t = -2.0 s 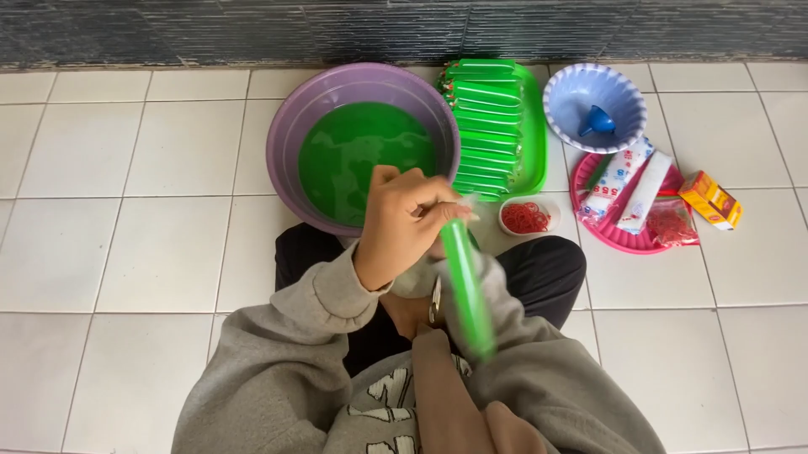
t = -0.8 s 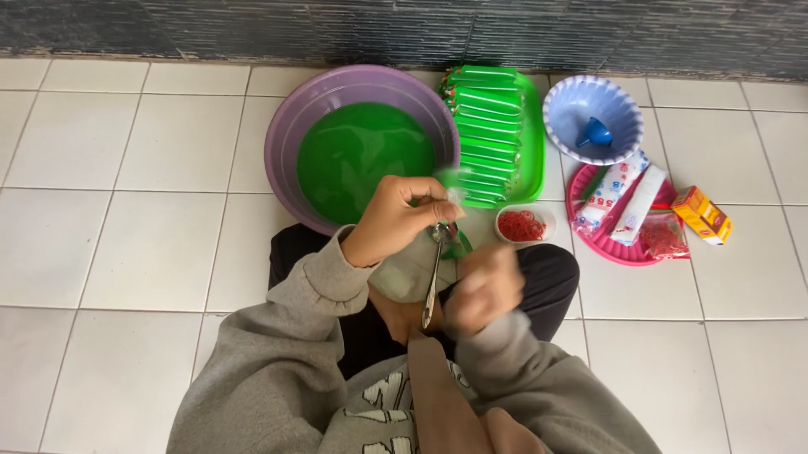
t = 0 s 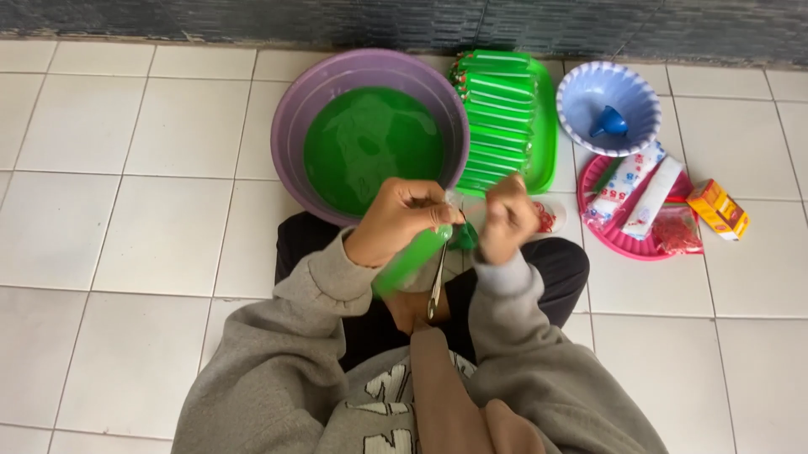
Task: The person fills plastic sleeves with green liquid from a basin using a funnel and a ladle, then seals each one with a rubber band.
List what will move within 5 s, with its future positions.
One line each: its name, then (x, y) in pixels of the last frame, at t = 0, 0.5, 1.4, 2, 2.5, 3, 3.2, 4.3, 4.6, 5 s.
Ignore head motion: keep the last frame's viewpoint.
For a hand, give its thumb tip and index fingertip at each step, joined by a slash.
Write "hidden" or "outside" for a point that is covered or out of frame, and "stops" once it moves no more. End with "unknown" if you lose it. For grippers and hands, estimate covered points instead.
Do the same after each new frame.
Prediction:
sleeve filled with green liquid: (412, 259) (411, 264) (443, 228) (416, 234) (450, 208) (433, 212) (425, 214) (435, 220) (438, 222) (433, 198)
red rubber band: (463, 217) (464, 231) hidden hidden (427, 219) hidden hidden hidden hidden (421, 203)
left hand: (468, 212)/(455, 216) (460, 238)/(451, 244) (452, 229)/(450, 232) (425, 205)/(416, 215) (414, 201)/(417, 209) (429, 213)/(428, 222) (434, 218)/(439, 222) (435, 200)/(437, 206) (454, 205)/(452, 197) (427, 172)/(428, 180)
right hand: (496, 204)/(485, 209) (478, 231)/(474, 239) (420, 250)/(417, 236) (418, 239)/(413, 253) (466, 225)/(449, 253) (423, 238)/(414, 231) (427, 235)/(422, 234) (443, 214)/(444, 208) (445, 200)/(437, 194) (432, 213)/(427, 209)

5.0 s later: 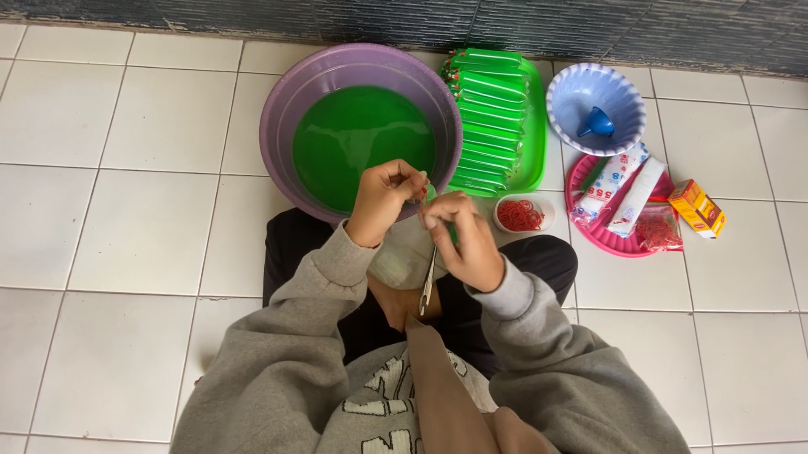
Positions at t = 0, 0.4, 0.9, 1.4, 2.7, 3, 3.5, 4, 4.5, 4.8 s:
sleeve filled with green liquid: (433, 202) (435, 206) (437, 212) (436, 215) (449, 230) (444, 264) (445, 236) (439, 226) (445, 233) (442, 235)
red rubber band: (420, 207) (424, 202) (428, 196) (433, 189) (426, 215) (447, 231) hidden hidden hidden hidden
left hand: (426, 175)/(427, 183) (438, 199)/(446, 208) (413, 189)/(421, 185) (427, 198)/(418, 189) (418, 196)/(423, 211) (441, 212)/(443, 230) (424, 207)/(438, 220) (415, 212)/(411, 201) (423, 217)/(418, 206) (433, 219)/(418, 201)
right hand: (432, 217)/(429, 213) (448, 188)/(471, 167) (435, 188)/(455, 155) (438, 189)/(459, 181) (434, 228)/(434, 214) (457, 234)/(464, 229) (459, 214)/(440, 183) (448, 220)/(465, 160) (448, 220)/(434, 192) (454, 223)/(446, 216)

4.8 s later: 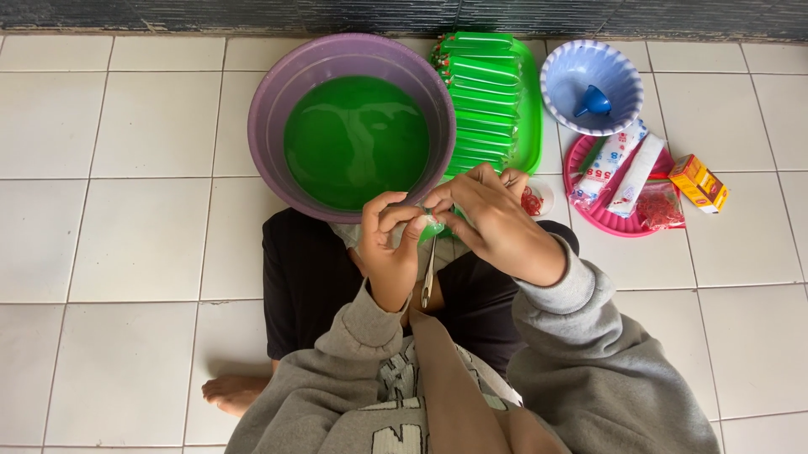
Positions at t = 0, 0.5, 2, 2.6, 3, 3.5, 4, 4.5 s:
sleeve filled with green liquid: (431, 230) (432, 219) (488, 69) (486, 82) stops
green plastic funnel: hidden (458, 224) (458, 224) (458, 224) (458, 224) (458, 224) (457, 221) (476, 185)
empty clear plastic sleeve: hidden hidden hidden hidden (388, 241) (396, 252) (397, 235) (415, 210)
left hand: (421, 213)/(405, 195) (412, 207)/(395, 188) (448, 81)/(447, 71) (377, 189)/(382, 176) (373, 244)/(375, 233) (391, 252)/(387, 247) (395, 228)/(399, 232) (424, 208)/(416, 204)
right hand: (443, 216)/(433, 209) (446, 191)/(434, 176) (511, 106)/(516, 85) (474, 179)/(479, 163) (401, 244)/(403, 235) (411, 252)/(407, 243) (443, 238)/(457, 226) (483, 205)/(487, 202)

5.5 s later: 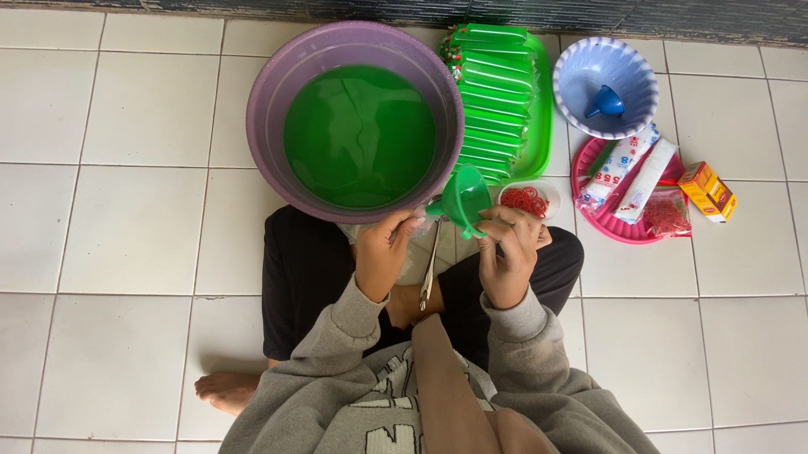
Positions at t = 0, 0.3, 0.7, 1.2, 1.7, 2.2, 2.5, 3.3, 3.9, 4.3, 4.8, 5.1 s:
green plastic funnel: (461, 201) (440, 223) (432, 224) (400, 216) (390, 217) (390, 211) stops
metal ladle: (434, 252) (434, 252) (434, 252) (441, 231) (442, 151) (378, 127) (376, 84) (387, 172) (353, 141) (367, 87) (411, 135) (393, 176)
empty clear plastic sleeve: (420, 224) (416, 233) (409, 245) (402, 259) (393, 252) (387, 242) (388, 242) (392, 254) stops
left hand: (415, 219)/(419, 214) (421, 233)/(427, 224) (419, 230)/(397, 197) (393, 226)/(373, 200) (385, 231)/(370, 205) (384, 222)/(373, 200) (387, 225)/(375, 200) (400, 233)/(384, 201) (396, 232)/(382, 201) (392, 226)/(380, 198) (395, 228)/(380, 197) (398, 234)/(382, 203)
right hand: (476, 224)/(474, 227) (471, 237)/(454, 245) (473, 240)/(457, 242) (430, 257)/(442, 260) (471, 194)/(473, 192) (411, 135)/(396, 124) (413, 110)/(403, 96) (417, 178)/(413, 175) (382, 148)/(361, 144) (395, 109)/(380, 97) (446, 137)/(446, 147) (407, 181)/(406, 178)

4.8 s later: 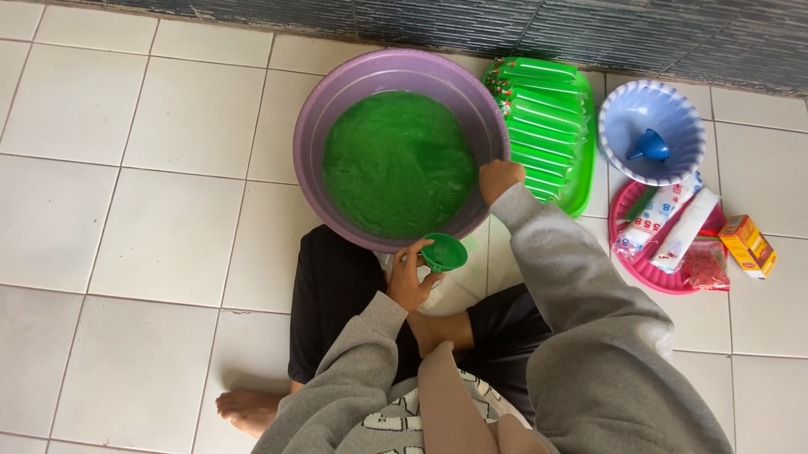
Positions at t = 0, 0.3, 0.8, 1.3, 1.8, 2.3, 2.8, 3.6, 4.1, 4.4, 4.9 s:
metal ladle: (457, 172) (437, 213) (370, 142) (459, 135) (452, 209) (376, 148) (458, 136) (391, 139) (384, 193) (432, 213) (480, 161)
left hand: (444, 273)/(432, 240) (446, 278)/(433, 246) (444, 269)/(428, 243) (437, 269)/(428, 242) (440, 274)/(430, 252) (438, 269)/(424, 248) (433, 274)/(426, 250) (433, 273)/(424, 254) (438, 274)/(427, 249) (441, 280)/(433, 257) (435, 279)/(435, 260)
right hand: (492, 177)/(491, 185) (451, 219)/(449, 215) (390, 163)/(394, 168) (474, 144)/(479, 149) (464, 218)/(463, 219) (398, 172)/(389, 161) (463, 168)/(464, 146) (409, 173)/(397, 151) (428, 208)/(402, 197) (471, 213)/(448, 212) (511, 153)/(502, 158)

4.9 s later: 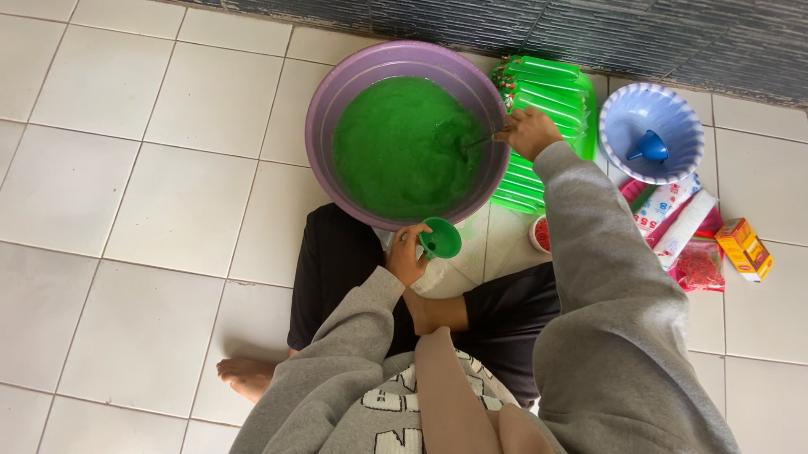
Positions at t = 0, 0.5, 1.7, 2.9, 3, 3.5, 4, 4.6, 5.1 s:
metal ladle: (478, 143) (403, 178) (408, 111) (431, 180) (440, 149) (458, 120) (406, 126) (382, 158) (449, 182)
right hand: (508, 135)/(499, 140) (440, 163)/(430, 167) (443, 121)/(421, 113) (461, 195)/(457, 190) (464, 179)/(461, 171) (443, 160)/(456, 144) (400, 156)/(409, 140) (420, 169)/(397, 164) (489, 178)/(473, 183)

